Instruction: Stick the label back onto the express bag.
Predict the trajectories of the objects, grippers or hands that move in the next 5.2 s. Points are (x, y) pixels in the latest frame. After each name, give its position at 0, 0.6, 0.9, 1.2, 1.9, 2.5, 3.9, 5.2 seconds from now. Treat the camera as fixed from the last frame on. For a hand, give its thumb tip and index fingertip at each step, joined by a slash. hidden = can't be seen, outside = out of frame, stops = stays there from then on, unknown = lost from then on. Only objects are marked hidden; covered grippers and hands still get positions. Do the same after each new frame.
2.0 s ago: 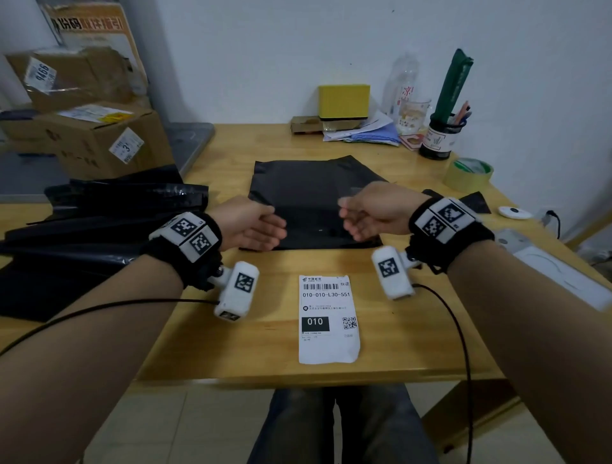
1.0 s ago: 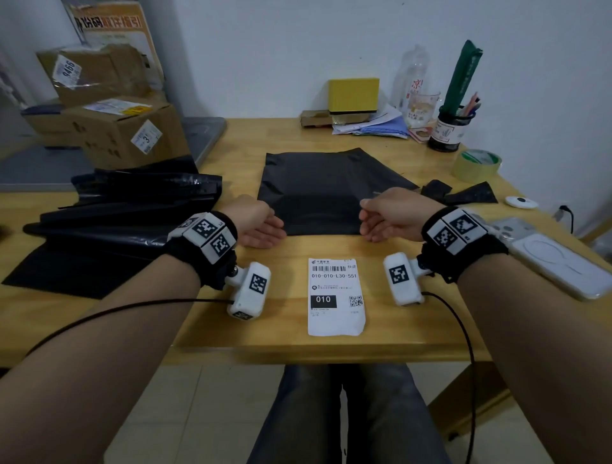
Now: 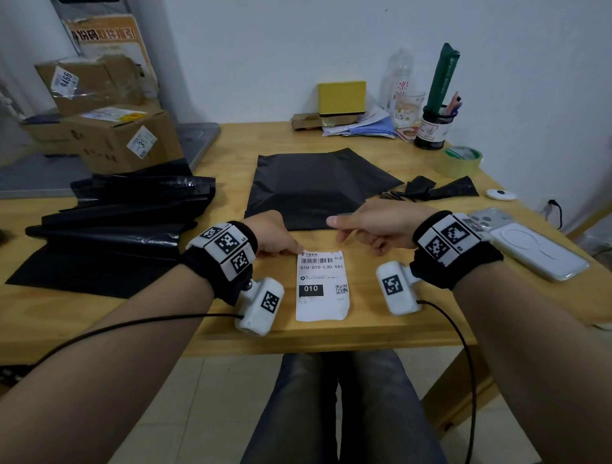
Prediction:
white shipping label: (322, 285) (322, 279) (323, 276) (319, 226) (312, 139) (304, 144) (314, 154) (314, 154)
left hand: (306, 248)/(291, 252) (306, 235)/(300, 244) (300, 228)/(297, 239) (304, 201)/(302, 204) (298, 142)/(294, 150) (292, 153)/(281, 164) (293, 145)/(283, 156) (310, 148)/(317, 158)
right hand: (327, 219)/(339, 243) (340, 250)/(341, 252) (339, 245)/(341, 249) (337, 203)/(338, 206) (326, 153)/(338, 164) (321, 166)/(333, 164) (330, 136)/(339, 145) (345, 155)/(351, 159)

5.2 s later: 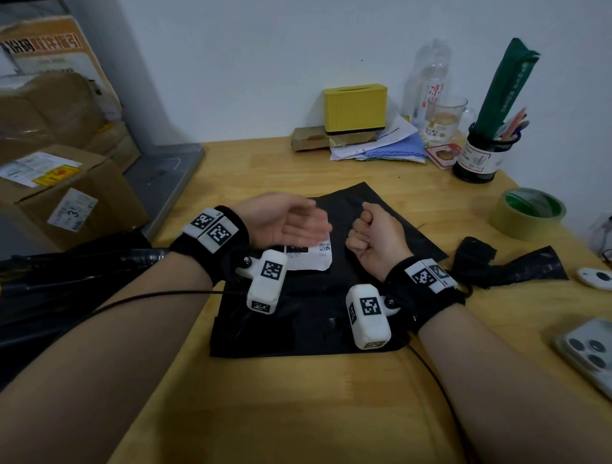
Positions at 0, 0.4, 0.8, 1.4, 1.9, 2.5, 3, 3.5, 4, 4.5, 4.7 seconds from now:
left hand: (311, 205)/(322, 218) (313, 196)/(319, 209) (313, 203)/(322, 220) (330, 246)/(339, 263) (311, 202)/(325, 222) (321, 238)/(322, 272) (300, 221)/(313, 236) (285, 191)/(290, 202) (312, 198)/(317, 211) (310, 247)/(322, 266) (308, 255)/(320, 267)

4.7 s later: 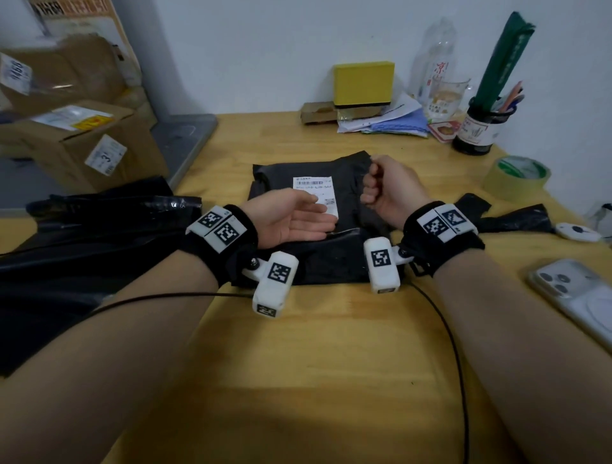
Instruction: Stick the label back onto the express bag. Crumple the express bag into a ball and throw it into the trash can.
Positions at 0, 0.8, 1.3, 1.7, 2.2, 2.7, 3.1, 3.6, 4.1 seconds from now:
crumpled black plastic bag piece: (472, 208) hidden hidden (389, 185) (338, 146) (320, 135) (302, 180) (331, 193) (314, 186)
left hand: (316, 200)/(326, 213) (325, 221)/(341, 220) (314, 205)/(333, 209) (310, 203)/(331, 206) (289, 188)/(303, 188) (315, 165)/(332, 178) (289, 132)/(316, 172) (310, 173)/(322, 182) (311, 178)/(310, 173)
right hand: (370, 162)/(376, 172) (406, 210)/(410, 205) (372, 208)/(398, 203) (376, 172)/(384, 181) (350, 109)/(356, 120) (321, 67)/(324, 79) (291, 133)/(295, 148) (328, 127)/(325, 101) (318, 211)/(295, 136)

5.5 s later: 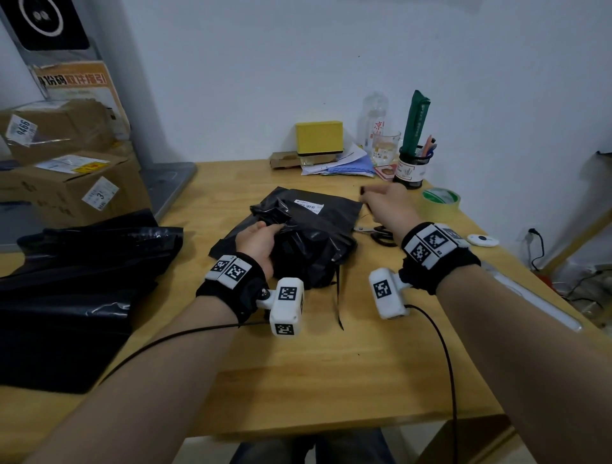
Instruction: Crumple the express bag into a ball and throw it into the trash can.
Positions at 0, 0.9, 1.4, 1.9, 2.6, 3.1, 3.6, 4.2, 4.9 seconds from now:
white shipping label: (309, 206) (309, 206) (309, 206) (309, 206) (309, 206) (309, 206) (309, 206) (277, 204) (267, 205)
black express bag package: (301, 220) (301, 220) (301, 220) (301, 220) (301, 220) (301, 220) (301, 220) (285, 221) (264, 218)
crumpled black plastic bag piece: (292, 244) (295, 218) (292, 228) (274, 234) (302, 219) (299, 208) (244, 215) (243, 224) (243, 220)
black plastic bag strip: hidden (302, 165) (289, 169) (298, 204) hidden hidden hidden hidden hidden
left hand: (289, 229)/(275, 220) (294, 216)/(302, 197) (297, 219)/(291, 208) (258, 237)/(285, 231) (278, 224)/(303, 200) (289, 209)/(295, 224) (251, 215)/(246, 222) (249, 224)/(251, 230) (252, 220)/(248, 225)
right hand: (363, 197)/(359, 195) (307, 208)/(314, 224) (305, 218)/(308, 221) (323, 177)/(315, 170) (299, 250)/(310, 244) (301, 220)/(305, 202) (328, 241)/(335, 233) (310, 179)/(292, 206) (316, 183)/(307, 197)

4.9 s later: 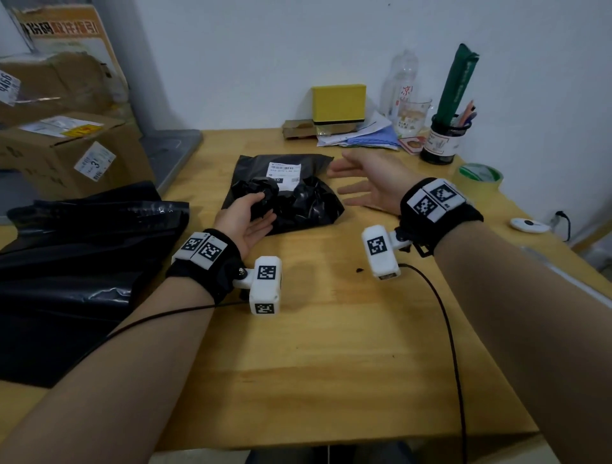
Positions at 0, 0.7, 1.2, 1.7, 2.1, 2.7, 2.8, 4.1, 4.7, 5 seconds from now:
crumpled black plastic bag piece: (256, 196) (294, 221) (296, 227) (299, 245) (299, 236) (292, 236) (292, 238) outside outside outside
left hand: (267, 197)/(262, 202) (297, 226)/(290, 228) (297, 231)/(291, 231) (297, 251)/(299, 242) (279, 224)/(296, 227) (297, 239)/(304, 241) (298, 243)/(302, 242) outside outside outside
right hand: (342, 154)/(330, 171) (359, 274)/(374, 274) (350, 270)/(364, 272) (305, 249)/(315, 249) (307, 243)/(315, 237) (308, 232)/(299, 230) (307, 230)/(301, 237) outside outside outside

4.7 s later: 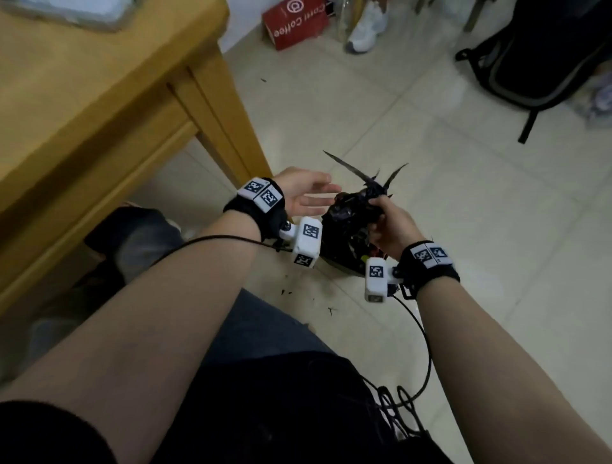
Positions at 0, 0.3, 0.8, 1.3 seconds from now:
left hand: (332, 180)/(332, 182) (320, 194)/(320, 194) (295, 206)/(297, 203) (279, 206)/(283, 202)
right hand: (367, 203)/(370, 209) (354, 229)/(359, 241) (351, 218)/(346, 231) (355, 216)/(348, 237)

